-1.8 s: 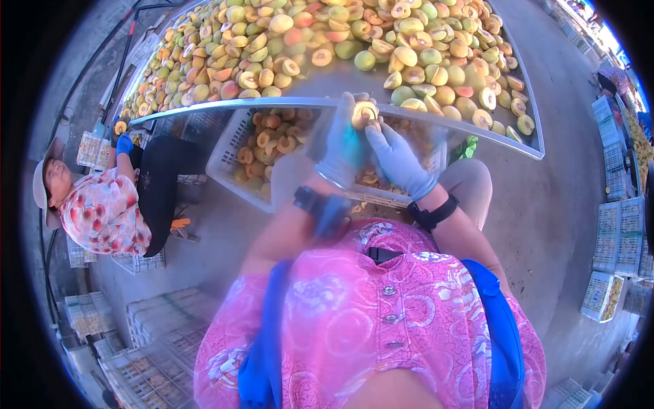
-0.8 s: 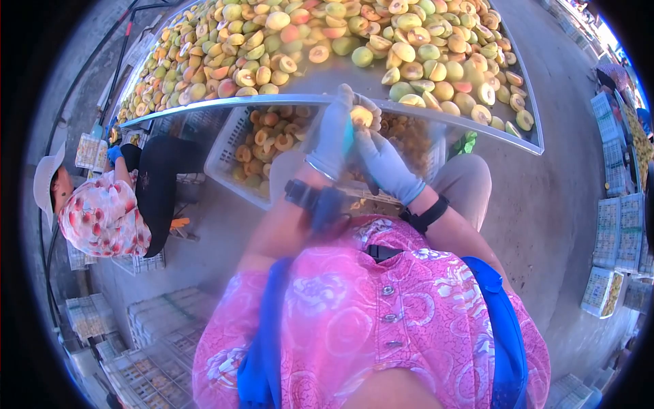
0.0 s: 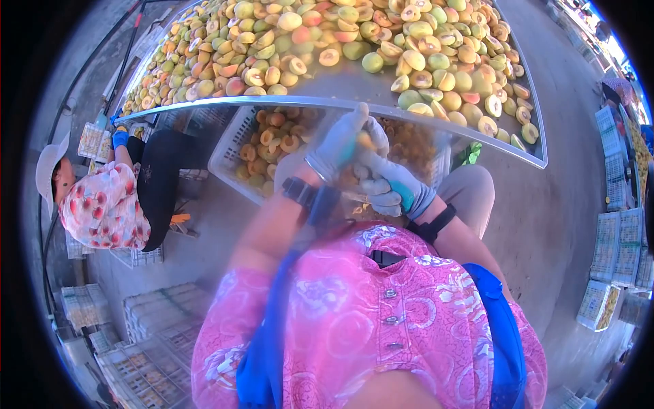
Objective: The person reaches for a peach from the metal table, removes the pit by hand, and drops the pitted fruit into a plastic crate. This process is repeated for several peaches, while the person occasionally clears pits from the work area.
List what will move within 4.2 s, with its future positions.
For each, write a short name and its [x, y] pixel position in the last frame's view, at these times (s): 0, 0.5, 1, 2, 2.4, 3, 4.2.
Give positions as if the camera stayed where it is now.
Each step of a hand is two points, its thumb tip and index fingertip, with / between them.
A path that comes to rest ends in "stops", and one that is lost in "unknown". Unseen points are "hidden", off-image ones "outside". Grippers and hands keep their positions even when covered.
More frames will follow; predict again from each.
small metal pitting knife: [375, 132] [379, 131] [377, 134] [391, 121] [392, 127] [383, 138] [373, 125]
yellow peach half: [365, 140] [315, 121] hidden hidden hidden hidden hidden
yellow peach half: [329, 57] [329, 57] [331, 54] [384, 118] [392, 121] [391, 128] hidden
left hand: [364, 106]/[377, 148] [305, 102]/[320, 102] [335, 53]/[318, 48] [368, 102]/[386, 100] [378, 107]/[391, 109] [375, 91]/[396, 120] [307, 65]/[291, 62]
right hand: [369, 152]/[360, 172] [390, 139]/[383, 153] [381, 134]/[370, 144] [397, 129]/[386, 138] [396, 133]/[381, 143] [391, 142]/[375, 157] [381, 132]/[367, 144]

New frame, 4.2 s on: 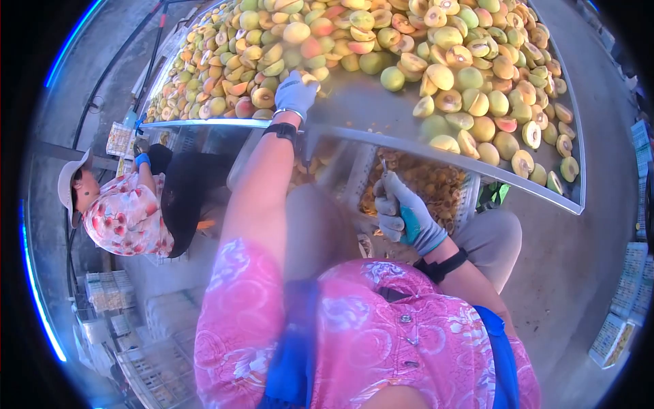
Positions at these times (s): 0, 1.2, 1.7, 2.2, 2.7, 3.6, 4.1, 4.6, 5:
small metal pitting knife: [385, 166] [405, 171] [394, 187] [398, 182] [402, 176] [403, 161] [413, 173] [405, 184] hidden
yellow peach half: [310, 81] [397, 164] [395, 177] [396, 193] hidden hidden hidden hidden hidden
green-skinned peach half: [392, 79] [392, 79] [392, 79] [392, 79] [392, 79] [385, 112] [401, 159] [402, 168] [401, 177]
left hand: [318, 84]/[300, 79] [386, 150]/[407, 143] [383, 138]/[407, 159] [386, 151]/[400, 189] [307, 113]/[304, 105] [371, 100]/[386, 97] [391, 145]/[412, 144] [391, 140]/[415, 155] [395, 141]/[419, 172]
right hand: [394, 175]/[377, 188] [408, 184]/[394, 193] [399, 197]/[386, 210] [399, 202]/[386, 229] [413, 185]/[401, 210] [410, 176]/[395, 183] [415, 184]/[400, 189] [409, 197]/[396, 199] [409, 206]/[390, 214]

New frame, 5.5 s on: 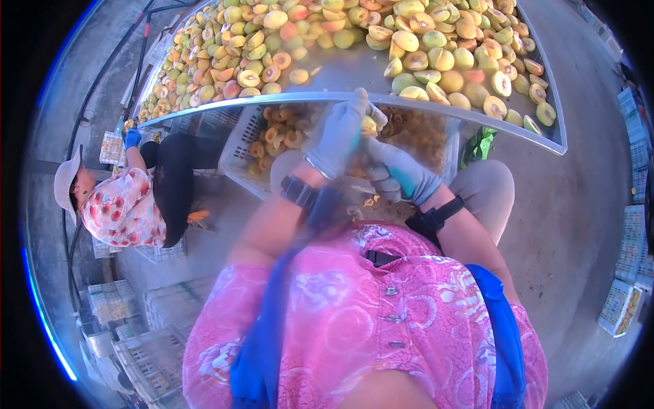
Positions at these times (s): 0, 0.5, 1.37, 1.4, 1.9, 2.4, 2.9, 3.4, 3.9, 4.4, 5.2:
small metal pitting knife: hidden hidden [391, 114] [391, 114] [387, 114] [382, 113] [383, 116] [376, 122] [371, 126] [374, 128] [358, 132]
pale yellow peach half: hidden hidden [381, 31] [381, 32] [370, 59] [368, 94] [374, 110] [370, 115] [367, 116] [373, 118] [358, 123]
left hand: [358, 93]/[376, 122] [340, 89]/[371, 111] [387, 31]/[370, 24] [388, 33]/[371, 25] [368, 59]/[358, 44] [355, 86]/[367, 83] [358, 96]/[381, 96] [358, 94]/[377, 101] [347, 87]/[372, 104] [352, 93]/[377, 108] [336, 89]/[365, 110]
right hand: [370, 136]/[356, 159] [369, 139]/[362, 163] [396, 118]/[383, 131] [397, 118]/[383, 131] [393, 117]/[383, 134] [389, 121]/[375, 131] [388, 123]/[376, 120] [378, 134]/[366, 136] [375, 135]/[361, 149] [380, 132]/[364, 144] [364, 141]/[349, 152]

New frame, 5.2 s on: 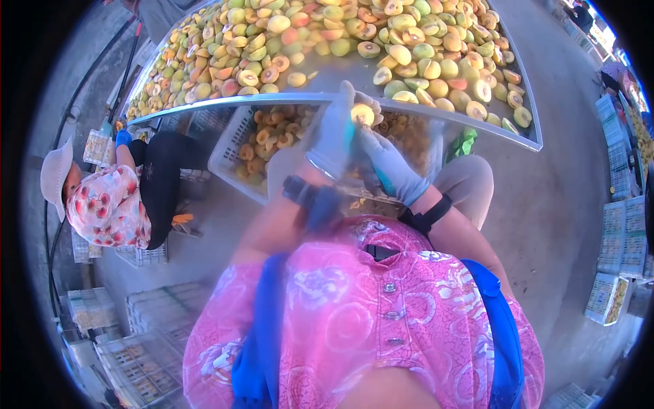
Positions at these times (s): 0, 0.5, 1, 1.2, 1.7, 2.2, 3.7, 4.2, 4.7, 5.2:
pale yellow peach half: [362, 116] [346, 127] [330, 128] [334, 127] [333, 120] hidden hidden hidden hidden hidden
left hand: [345, 85]/[368, 105] [333, 86]/[353, 118] [329, 87]/[346, 126] [337, 92]/[349, 128] [317, 92]/[327, 112] [263, 93]/[274, 92] [311, 75]/[308, 74] [310, 75]/[307, 74] [310, 80]/[307, 78] [310, 74]/[307, 75]
right hand: [366, 132]/[351, 142] [341, 135]/[332, 154] [339, 141]/[337, 160] [333, 134]/[330, 155] [340, 131]/[333, 147] [357, 129]/[357, 142] [397, 67]/[402, 56] [410, 7]/outside [381, 31]/[381, 28] [372, 10]/[376, 5]

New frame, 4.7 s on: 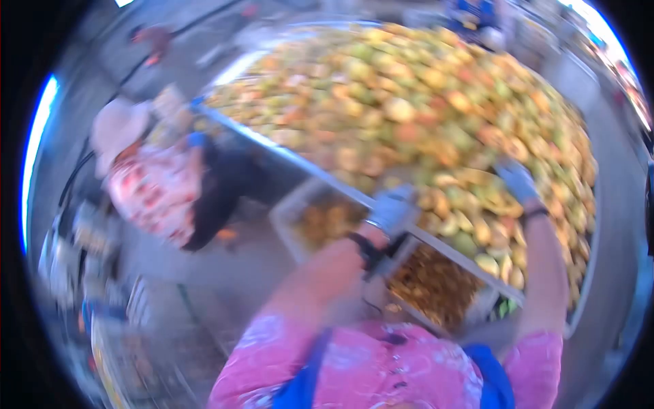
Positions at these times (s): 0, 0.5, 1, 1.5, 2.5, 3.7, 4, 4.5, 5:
small metal pitting knife: hidden hidden hidden hidden hidden [438, 301] [433, 312] [438, 315] [454, 292]
orange-yellow peach half: hidden hidden hidden hidden [419, 251] [440, 285] [439, 299] [440, 289] hidden
left hand: [416, 207]/[413, 201] [417, 197]/[413, 194] [416, 198]/[412, 195] [414, 200]/[410, 197] [406, 238]/[424, 244] [434, 267]/[453, 273] [440, 275]/[452, 289] [437, 265]/[455, 279] [384, 216]/[383, 208]
right hand: [498, 170]/[498, 162] [504, 153]/[507, 143] [493, 119]/[492, 107] [484, 165]/[484, 151] [435, 291]/[444, 273] [439, 313]/[428, 310] [434, 318]/[421, 320] [447, 315]/[430, 330] [464, 299]/[449, 314]

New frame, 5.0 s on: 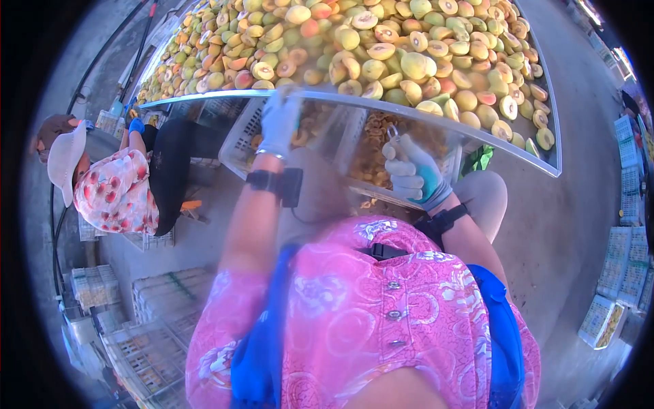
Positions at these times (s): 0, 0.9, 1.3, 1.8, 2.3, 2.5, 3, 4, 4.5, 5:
small metal pitting knife: [391, 131] [358, 132] [357, 126] [357, 135] [356, 143] [355, 146] [364, 144] [383, 142] [405, 124] [382, 125]
yellow-green peach half: hidden [337, 108] [350, 121] [338, 128] [350, 134] [352, 137] [364, 141] [362, 133] hidden hidden
left hand: [297, 92]/[297, 88] [329, 100]/[339, 93] [334, 106]/[355, 108] [325, 115]/[336, 114] [322, 107]/[357, 118] [328, 105]/[364, 121] [347, 107]/[372, 134] [341, 102]/[368, 119] [321, 79]/[309, 64] [318, 76]/[323, 67]
right hand: [408, 138]/[395, 154] [366, 139]/[362, 154] [359, 135]/[354, 137] [349, 141]/[339, 138] [359, 148]/[350, 158] [360, 152]/[345, 164] [375, 146]/[366, 166] [390, 147]/[382, 168] [413, 130]/[396, 140] [388, 131]/[376, 145]

